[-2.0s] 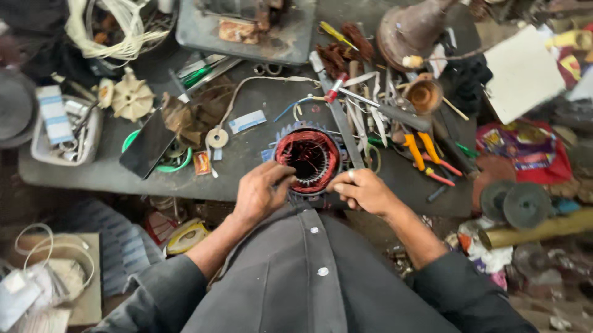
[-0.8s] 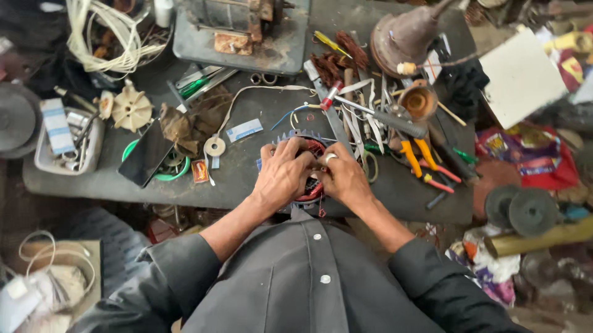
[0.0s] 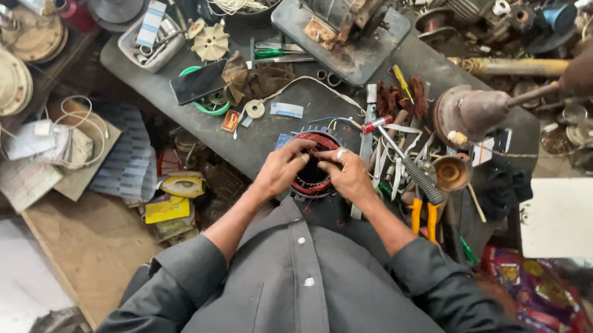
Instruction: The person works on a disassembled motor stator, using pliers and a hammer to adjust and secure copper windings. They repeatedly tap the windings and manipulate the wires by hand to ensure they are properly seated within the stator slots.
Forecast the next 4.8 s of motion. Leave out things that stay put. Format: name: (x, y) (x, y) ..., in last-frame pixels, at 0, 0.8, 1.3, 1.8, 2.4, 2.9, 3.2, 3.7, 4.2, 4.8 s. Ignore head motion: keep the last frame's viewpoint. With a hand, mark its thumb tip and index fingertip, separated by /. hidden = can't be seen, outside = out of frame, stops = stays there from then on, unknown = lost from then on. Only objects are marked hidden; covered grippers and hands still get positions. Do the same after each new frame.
left hand: (308, 157)/(310, 145) (307, 128)/(294, 118) (348, 164)/(351, 149) (345, 166)/(345, 162) (343, 172)/(339, 169) (340, 178)/(339, 174) (343, 164)/(342, 159) (346, 166)/(350, 162) (317, 221)/(323, 208) (336, 189)/(340, 174)
right hand: (323, 164)/(318, 154) (366, 175)/(365, 168) (366, 151)/(366, 148) (355, 174)/(357, 153) (356, 170)/(351, 159) (351, 169)/(344, 162) (352, 161)/(346, 154) (356, 166)/(356, 161) (368, 172)/(369, 170) (364, 195)/(363, 186)

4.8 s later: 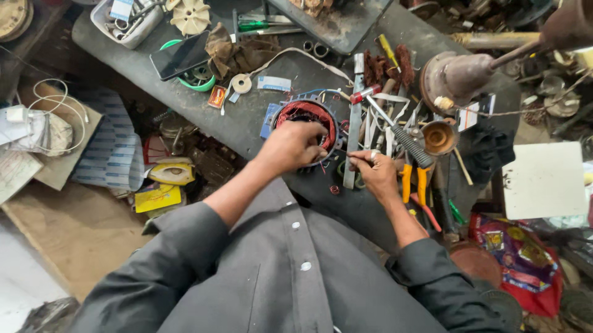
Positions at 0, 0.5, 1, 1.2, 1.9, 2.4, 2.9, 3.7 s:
blue motor stator with copper windings: (305, 130) (305, 130) (300, 141) (298, 136) (298, 136) (293, 135) (297, 131) (298, 138)
left hand: (321, 150)/(325, 135) (257, 162)/(249, 150) (314, 135)/(311, 118) (270, 150)/(279, 144) (253, 144)/(255, 135) (267, 106)/(273, 102) (286, 147)/(301, 133) (315, 109)/(316, 100)
right hand: (351, 160)/(350, 152) (329, 193)/(328, 188) (319, 168)/(327, 154) (310, 166)/(313, 161) (308, 162)/(321, 155) (304, 113)/(314, 96) (314, 119)/(316, 114) (325, 115)/(326, 107)

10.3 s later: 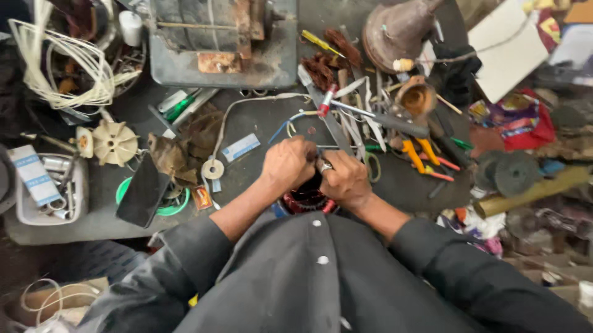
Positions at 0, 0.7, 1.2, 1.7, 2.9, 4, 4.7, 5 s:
blue motor stator with copper windings: (305, 187) (312, 194) (311, 193) (315, 190) (328, 187) (328, 187) (299, 212) (297, 202)
left hand: (308, 165)/(310, 162) (312, 165)/(307, 164) (311, 167)/(311, 164) (315, 176)/(321, 167) (304, 165)/(296, 164) (309, 225)/(301, 220) (269, 230)/(259, 224) (279, 214)/(271, 208)
right hand: (327, 172)/(321, 165) (327, 171)/(313, 148) (327, 166)/(316, 137) (326, 164)/(327, 128) (326, 129)/(323, 116) (353, 149)/(347, 142) (296, 207)/(297, 202) (302, 211)/(303, 203)

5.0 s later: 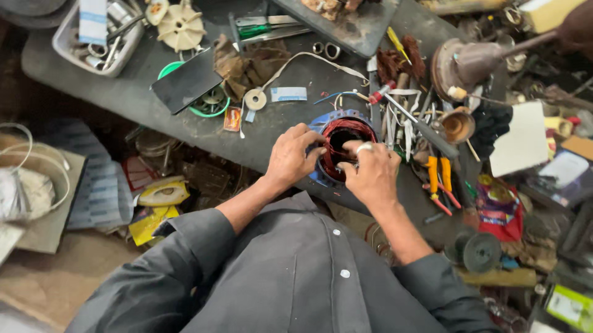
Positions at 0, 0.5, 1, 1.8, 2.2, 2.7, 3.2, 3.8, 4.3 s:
left hand: (323, 151)/(321, 141) (331, 155)/(333, 150) (327, 162)/(329, 155) (336, 136)/(335, 130) (331, 156)/(334, 149) (330, 157)/(349, 130) (306, 140)/(306, 130) (309, 160)/(314, 146) (320, 153)/(323, 146)
right hand: (343, 160)/(347, 153) (351, 154)/(349, 150) (347, 156)/(349, 153) (344, 160)/(346, 159) (346, 157)/(348, 156) (348, 159)/(350, 157) (337, 171)/(340, 166) (350, 151)/(347, 150) (366, 161)/(370, 140)

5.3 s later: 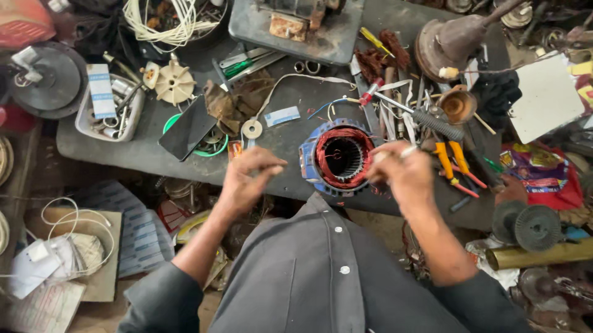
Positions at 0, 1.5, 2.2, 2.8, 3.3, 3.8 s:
left hand: (279, 171)/(282, 165) (313, 195)/(316, 174) (311, 173)/(317, 171) (316, 184)/(318, 176) (311, 183)/(310, 174) (285, 169)/(285, 163)
right hand: (378, 155)/(375, 151) (326, 203)/(324, 190) (348, 171)/(347, 159) (381, 170)/(381, 164) (409, 172)/(405, 167) (407, 149)/(401, 143)

